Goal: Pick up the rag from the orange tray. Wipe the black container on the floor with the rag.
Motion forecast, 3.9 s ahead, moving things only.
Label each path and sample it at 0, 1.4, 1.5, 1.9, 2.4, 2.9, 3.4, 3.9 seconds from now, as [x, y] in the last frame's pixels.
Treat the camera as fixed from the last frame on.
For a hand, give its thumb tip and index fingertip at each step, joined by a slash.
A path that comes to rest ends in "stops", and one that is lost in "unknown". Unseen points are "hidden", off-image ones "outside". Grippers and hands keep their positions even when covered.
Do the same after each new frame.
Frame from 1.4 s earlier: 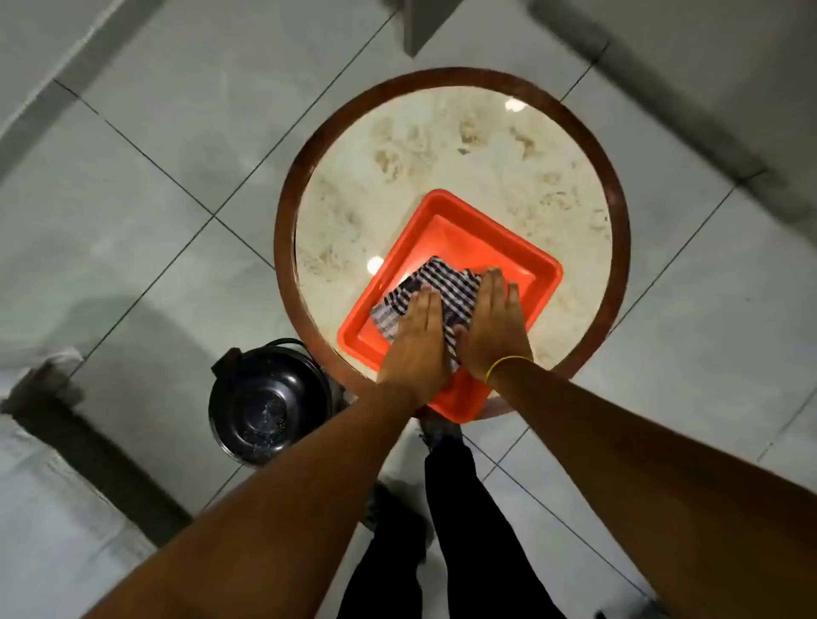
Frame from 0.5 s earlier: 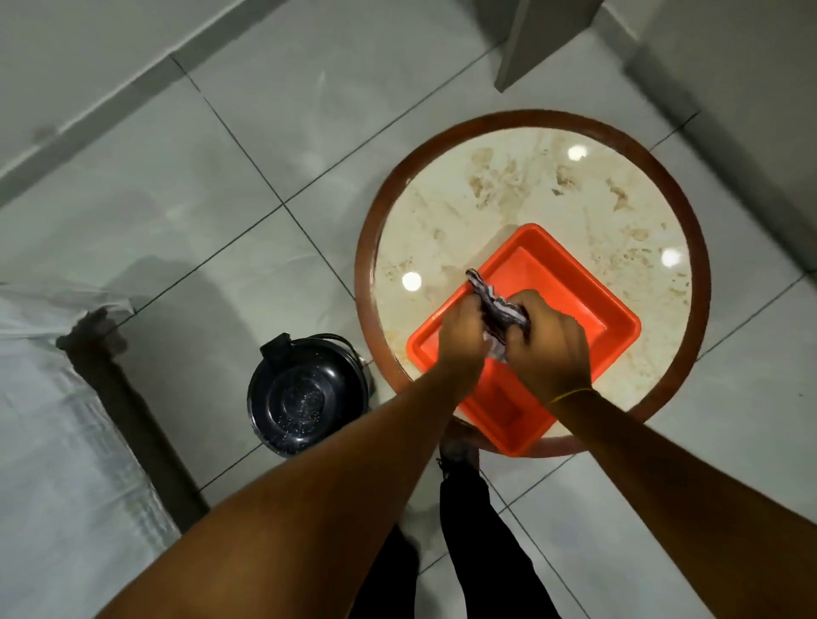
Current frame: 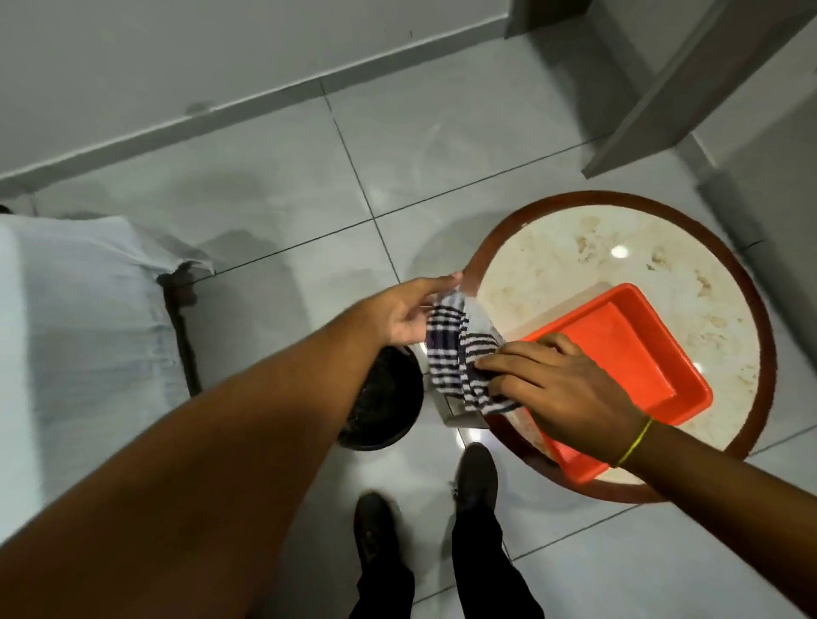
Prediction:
black and white checkered rag: [465, 355] [365, 392] [363, 396] [358, 397] [325, 396] [341, 433] [383, 417] [369, 376]
left hand: [464, 283]/[463, 307] [339, 371]/[336, 349] [335, 350]/[332, 330] [357, 328]/[363, 328] [368, 337]/[358, 345] [361, 343]/[361, 349] [361, 344]/[360, 346] [359, 343]/[354, 349]
right hand: [511, 384]/[493, 383] [349, 406]/[358, 367] [342, 399]/[358, 367] [338, 403]/[348, 369] [299, 407]/[309, 389] [334, 466]/[311, 443] [374, 434]/[368, 398] [356, 367]/[372, 343]

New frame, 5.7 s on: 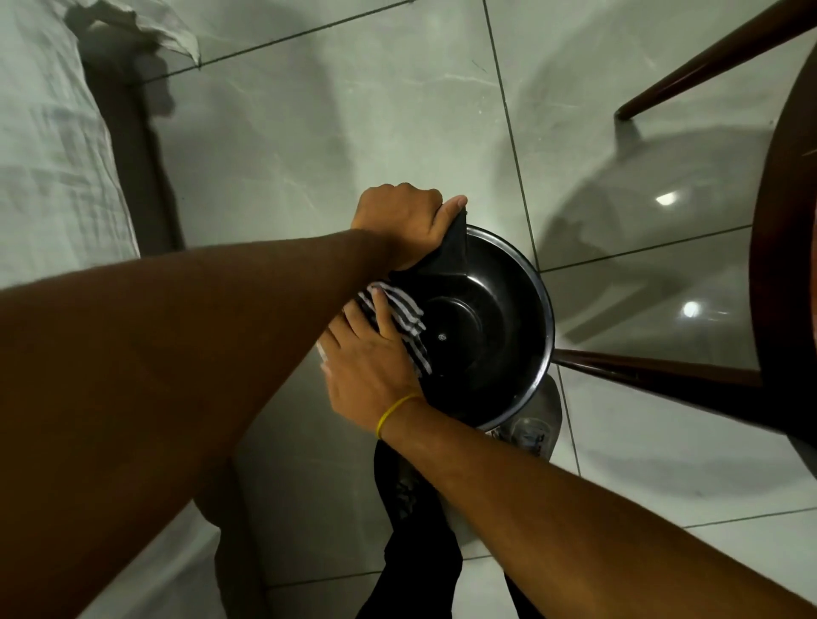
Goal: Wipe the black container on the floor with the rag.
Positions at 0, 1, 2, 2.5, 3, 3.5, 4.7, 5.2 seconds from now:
black and white checkered rag: [380, 332] [482, 283] hidden hidden [483, 275] [488, 274] [428, 407] [422, 402]
left hand: [460, 200]/[422, 224] [456, 202]/[420, 218] [452, 197]/[416, 229] [457, 208]/[428, 241] [456, 205]/[430, 237] [455, 207]/[430, 244] [464, 217]/[427, 249] [467, 218]/[431, 253]
right hand: [331, 349]/[324, 312] [443, 278]/[488, 230] unknown

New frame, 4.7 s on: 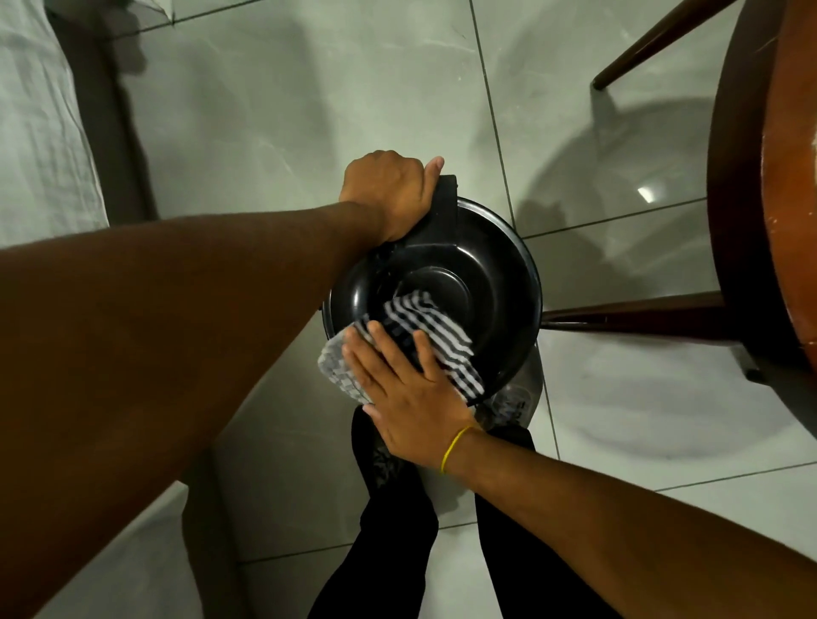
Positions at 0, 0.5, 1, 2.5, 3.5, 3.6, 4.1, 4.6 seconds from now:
black and white checkered rag: [402, 355] [395, 350] [389, 345] [463, 363] [371, 326] [380, 342] [459, 386] [460, 399]
left hand: [438, 160]/[402, 196] [441, 161]/[405, 199] [434, 163]/[402, 200] [439, 167]/[407, 199] [447, 173]/[414, 203] [444, 172]/[413, 204] [435, 179]/[418, 182] [443, 425]/[421, 393]

